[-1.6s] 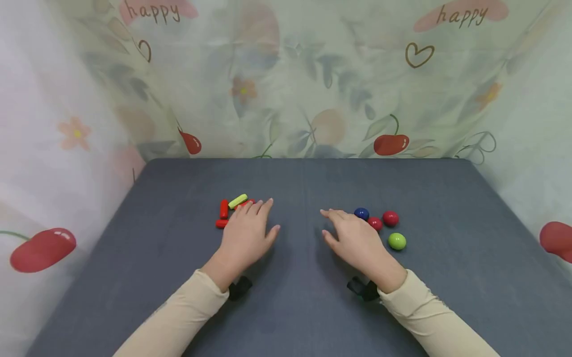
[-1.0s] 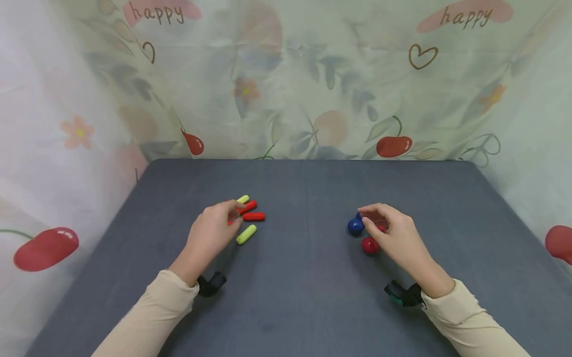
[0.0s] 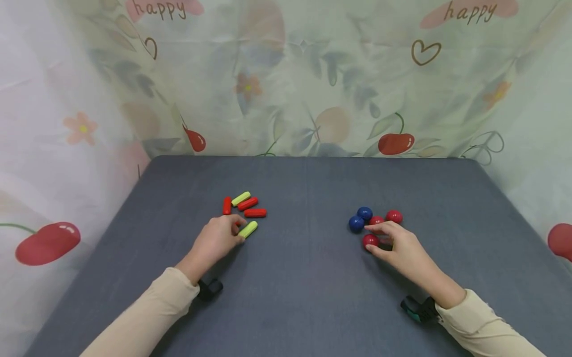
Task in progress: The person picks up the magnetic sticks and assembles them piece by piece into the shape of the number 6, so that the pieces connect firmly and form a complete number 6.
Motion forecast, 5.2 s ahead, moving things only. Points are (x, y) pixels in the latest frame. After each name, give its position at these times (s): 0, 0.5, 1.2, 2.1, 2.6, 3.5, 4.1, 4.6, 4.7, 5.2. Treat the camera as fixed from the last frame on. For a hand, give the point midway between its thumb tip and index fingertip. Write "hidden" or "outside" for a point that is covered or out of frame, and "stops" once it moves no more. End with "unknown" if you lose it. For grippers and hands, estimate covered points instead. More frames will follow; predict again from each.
yellow-green magnetic stick: (248, 230) (249, 229) (249, 228) (273, 219) (299, 229) (303, 228) stops
red magnetic ball: (370, 242) (371, 242) (370, 241) (370, 241) (370, 241) (370, 240) (365, 237) (338, 222) (333, 223) (321, 228)
left hand: (248, 231) (251, 230) (249, 230) (273, 222) (297, 228) stops
right hand: (363, 236) (361, 240) (362, 238) (362, 238) (361, 239) (361, 239) (356, 234) (332, 221) (326, 221) (316, 226)

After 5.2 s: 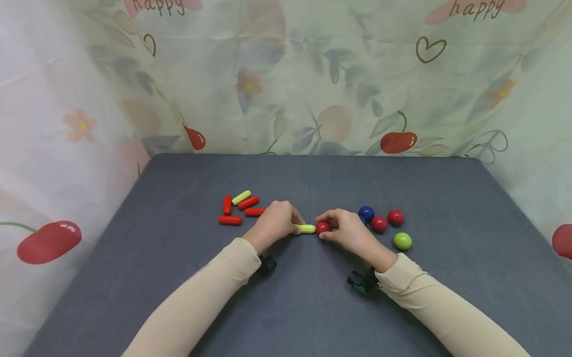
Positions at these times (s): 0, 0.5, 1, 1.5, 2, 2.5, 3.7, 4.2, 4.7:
right hand: (317, 226) (317, 225) (316, 225) (316, 225) (317, 225) (316, 226) (367, 205) (396, 216) (394, 231)

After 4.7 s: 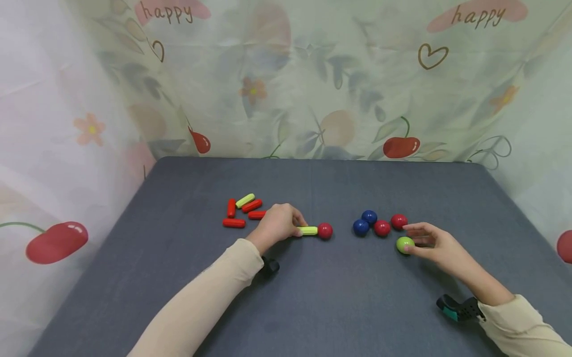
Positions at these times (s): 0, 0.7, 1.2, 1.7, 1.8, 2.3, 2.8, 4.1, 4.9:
green magnetic ball: (405, 245) (406, 245) (398, 242) (369, 234) (363, 234) (332, 236) (314, 252) (313, 256) (313, 257)
right hand: (397, 234) (393, 241) (385, 238) (360, 232) (354, 231) (326, 235) (309, 250) stops

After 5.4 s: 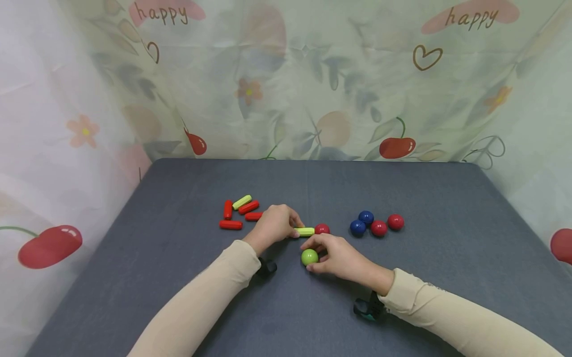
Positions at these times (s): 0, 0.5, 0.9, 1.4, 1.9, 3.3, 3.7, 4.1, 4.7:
green magnetic ball: (310, 258) (308, 258) (307, 258) (307, 258) (307, 258) (307, 258) (307, 258) (308, 258) (294, 233)
left hand: (301, 231) (301, 231) (301, 231) (302, 230) (301, 231) (307, 231) (312, 251) (313, 254) (299, 229)
right hand: (304, 256) (304, 257) (308, 246) (317, 223) (317, 229) stops

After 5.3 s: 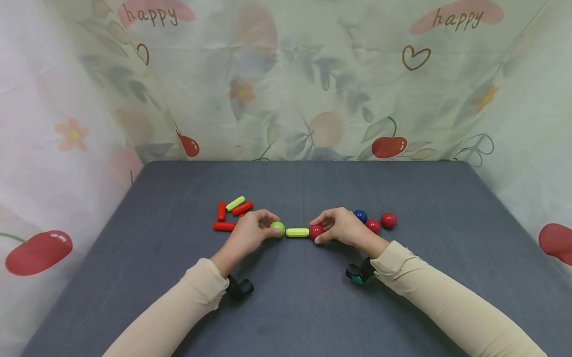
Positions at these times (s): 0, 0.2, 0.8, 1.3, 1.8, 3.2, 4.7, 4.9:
red magnetic stick: (221, 211) (221, 211) (221, 211) (221, 211) (221, 211) (221, 212) (232, 198) (250, 212)
left hand: (281, 225) (281, 226) (281, 227) (283, 227) (283, 228) (225, 199) (237, 191) (253, 205)

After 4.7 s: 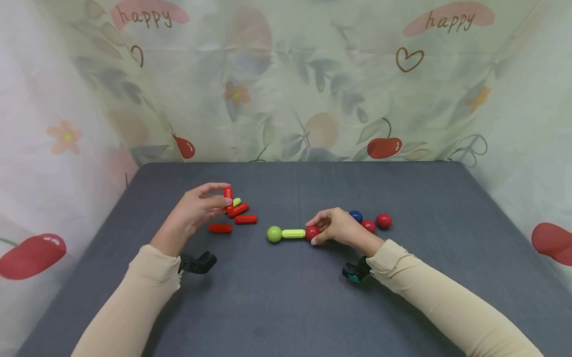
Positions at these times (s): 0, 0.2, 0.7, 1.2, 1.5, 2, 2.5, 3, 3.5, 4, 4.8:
red magnetic stick: (228, 199) (246, 213) (271, 250) stops
left hand: (233, 193) (249, 206) (273, 242) (275, 249) stops

